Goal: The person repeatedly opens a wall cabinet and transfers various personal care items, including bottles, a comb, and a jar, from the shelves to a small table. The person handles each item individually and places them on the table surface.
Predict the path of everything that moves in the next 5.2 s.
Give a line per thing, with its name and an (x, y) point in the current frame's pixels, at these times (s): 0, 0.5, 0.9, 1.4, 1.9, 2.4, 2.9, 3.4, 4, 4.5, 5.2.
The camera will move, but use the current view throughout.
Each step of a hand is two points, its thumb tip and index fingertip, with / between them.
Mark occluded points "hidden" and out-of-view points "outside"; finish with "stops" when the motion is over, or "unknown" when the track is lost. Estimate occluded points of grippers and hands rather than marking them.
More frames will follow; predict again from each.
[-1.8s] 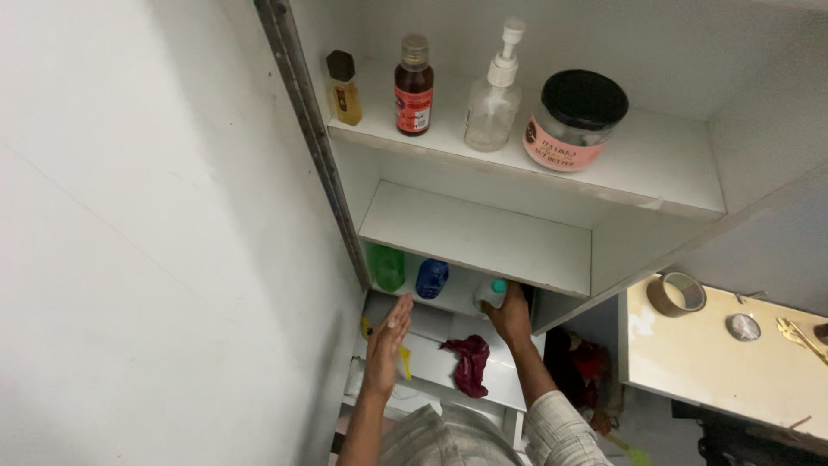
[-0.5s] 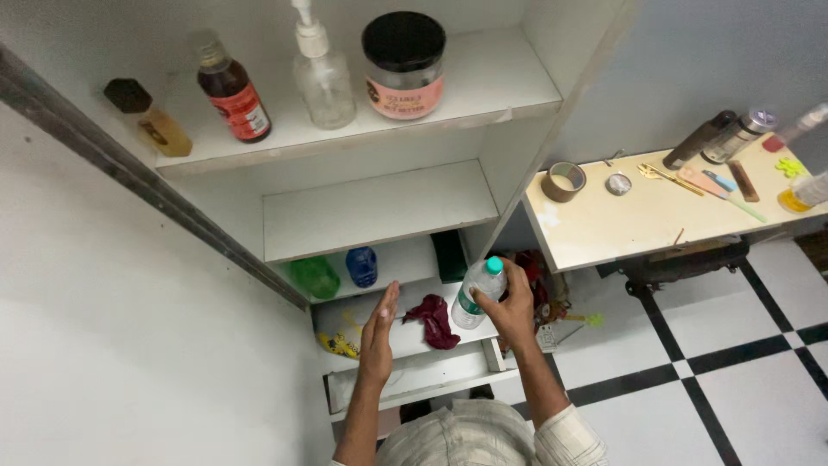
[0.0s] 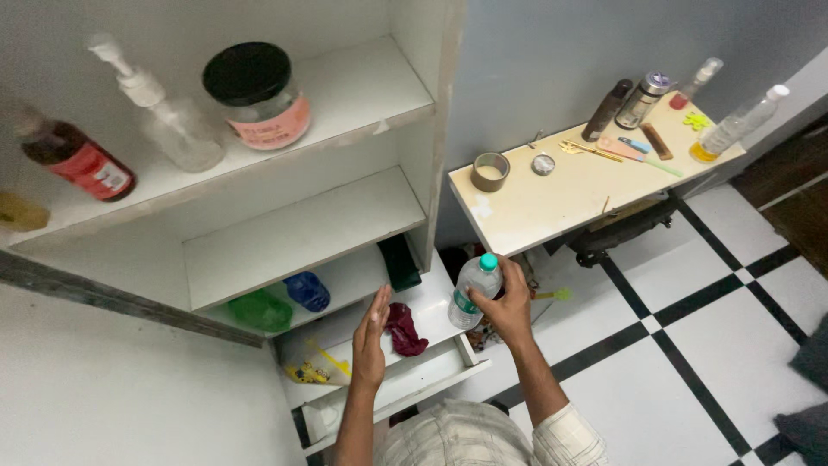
clear water bottle with teal cap: (474, 291) (534, 288) (578, 287) (640, 293) (667, 255) (654, 201) (623, 142) (593, 113) (581, 113) (577, 116) (571, 115)
left hand: (373, 312)/(382, 288) (444, 299)/(446, 277) (487, 295)/(485, 274) (540, 277)/(537, 260) (556, 236)/(556, 223) (532, 204)/(534, 195) (516, 189)/(515, 181) (526, 178)/(516, 170) (526, 184)/(512, 178) (536, 198)/(519, 192) (524, 213)/(500, 207)
right hand: (470, 290)/(491, 257) (533, 281)/(553, 253) (581, 282)/(600, 254) (644, 287)/(668, 262) (673, 247)/(701, 225) (665, 196)/(695, 173) (629, 140)/(651, 116) (598, 109)/(611, 82) (583, 113)/(591, 81) (586, 121)/(592, 88) (602, 162)/(600, 142)

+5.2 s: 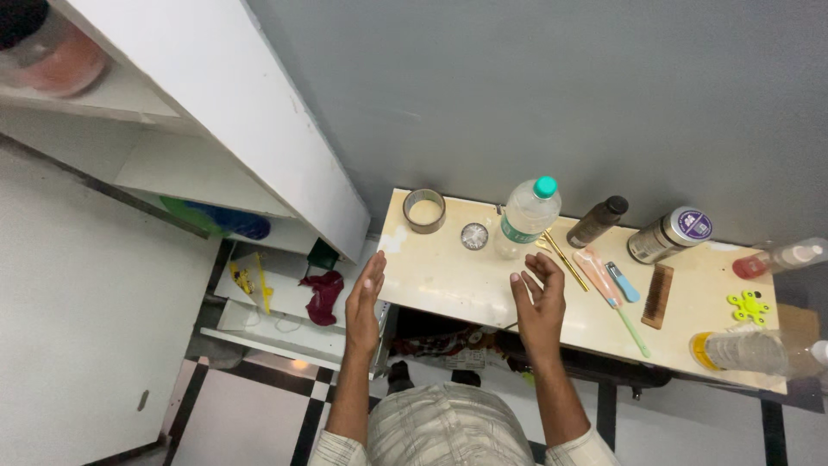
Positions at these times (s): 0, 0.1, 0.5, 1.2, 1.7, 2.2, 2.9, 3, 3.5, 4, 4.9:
blue plastic bottle: (233, 220) (233, 220) (233, 220) (233, 220) (233, 220) (233, 220) (233, 220) (233, 220) (233, 220) (216, 201) (207, 239)
left hand: (366, 277)/(375, 255) (366, 280)/(373, 257) (319, 292)/(329, 264) (173, 365)/(182, 329) (145, 361)/(139, 329) (148, 326)/(141, 300) (142, 293)/(137, 277) (138, 289)/(133, 272) (123, 267)/(122, 247) (98, 257)/(110, 240) (97, 266)/(119, 248)
right hand: (516, 278)/(537, 255) (506, 281)/(519, 261) (469, 270)/(472, 254) (320, 298)/(325, 274) (253, 284)/(253, 258) (235, 260)/(232, 230) (229, 234)/(229, 213) (229, 230)/(231, 209) (222, 211)/(237, 188) (212, 204)/(224, 190) (202, 232)/(216, 221)

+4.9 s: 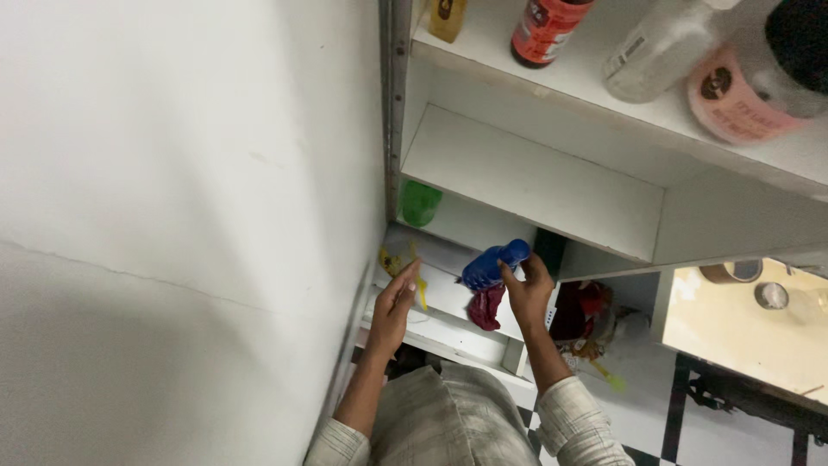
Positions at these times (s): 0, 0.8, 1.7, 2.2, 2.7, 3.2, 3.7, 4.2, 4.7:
blue plastic bottle: (492, 265) (567, 320) outside outside outside outside outside outside outside
left hand: (413, 283)/(416, 260) (482, 315)/(479, 287) (627, 417)/(626, 383) (716, 462)/(719, 433) (786, 436)/(793, 410) (821, 409)/(825, 388) outside/(823, 349) outside/(827, 345) outside/(824, 348)
right hand: (502, 261)/(515, 251) (585, 329)/(606, 315) outside outside outside outside outside outside outside

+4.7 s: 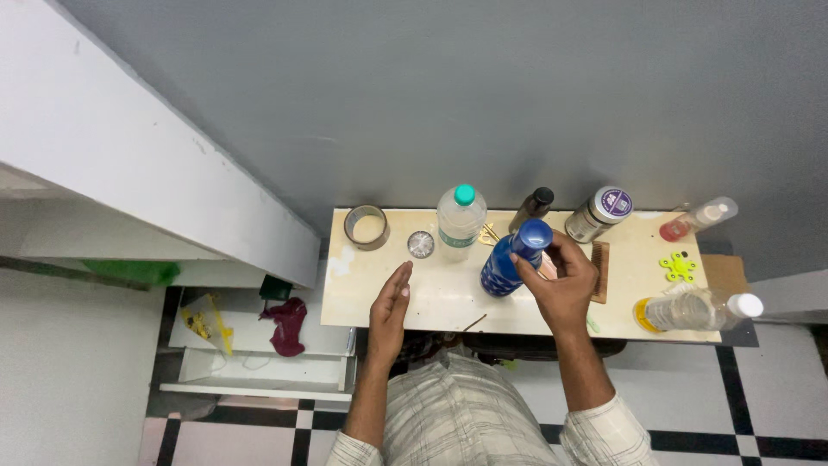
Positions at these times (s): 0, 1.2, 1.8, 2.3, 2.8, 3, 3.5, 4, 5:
blue plastic bottle: (512, 260) (514, 263) (534, 251) stops
left hand: (407, 289)/(405, 264) (360, 308)/(363, 282) (314, 325)/(320, 297) (269, 354)/(264, 316) (177, 406)/(188, 357) (132, 427)/(156, 372) (89, 425)/(108, 371) (83, 403)/(91, 359) outside
right hand: (514, 257)/(531, 233) (504, 273)/(537, 238) (498, 299)/(541, 276) (417, 334)/(440, 304) (332, 349)/(339, 319) (291, 351)/(294, 320) (224, 330)/(230, 296) (186, 297)/(196, 269) (65, 332)/(99, 303)

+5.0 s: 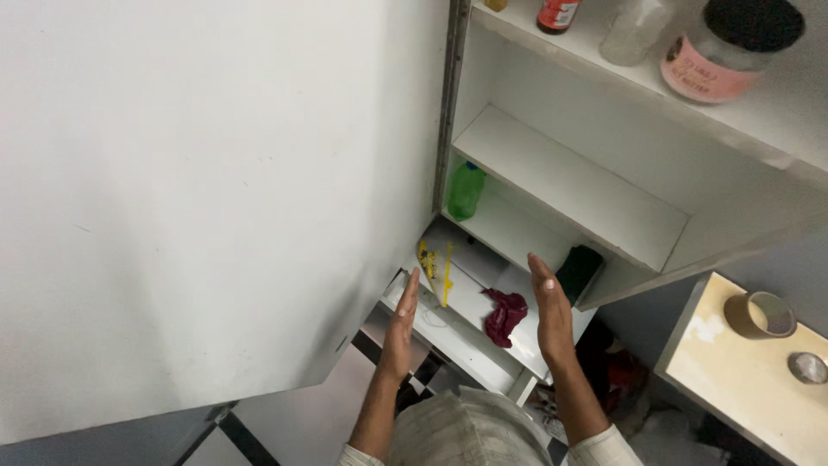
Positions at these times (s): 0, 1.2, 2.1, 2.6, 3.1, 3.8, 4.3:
green bottle with blue cap: (464, 190) (464, 190) (458, 187) (457, 198) (467, 235) (490, 305) (566, 382)
left hand: (401, 305)/(413, 271) (398, 236)/(413, 216) (383, 216)/(401, 197) (388, 223)/(404, 210) (385, 240)/(399, 217) (400, 289)/(418, 263) (463, 318)/(485, 296)
right hand: (552, 281)/(535, 259) (481, 212)/(486, 194) (459, 180)/(470, 169) (457, 195)/(467, 179) (469, 222)/(480, 204) (496, 301)/(512, 285) (577, 379)/(600, 367)

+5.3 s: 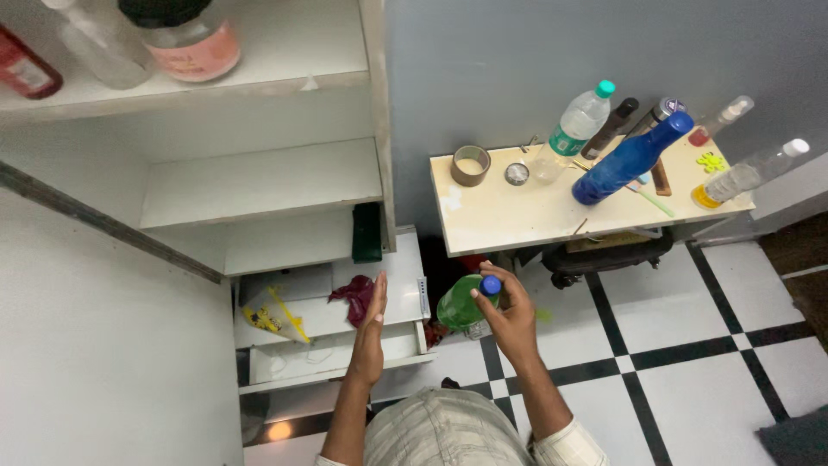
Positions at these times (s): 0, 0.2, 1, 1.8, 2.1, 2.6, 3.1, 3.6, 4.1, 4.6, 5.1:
green bottle with blue cap: (467, 300) (487, 299) (538, 287) (529, 221) (520, 203) (498, 184) (487, 181) (491, 184) (481, 172) stops
left hand: (379, 311)/(380, 277) (403, 304)/(403, 270) (447, 284)/(447, 255) (432, 221)/(437, 198) (424, 210)/(430, 190) (421, 199)/(424, 180) unknown
right hand: (475, 293)/(481, 273) (499, 290)/(507, 271) (562, 273)/(573, 253) (546, 193)/(558, 173) (530, 169)/(544, 148) (510, 151)/(521, 132) (500, 155)/(510, 131) (515, 168)/(524, 140) (521, 185)/(527, 158) (520, 197)/(523, 172) (491, 214)/(493, 190)

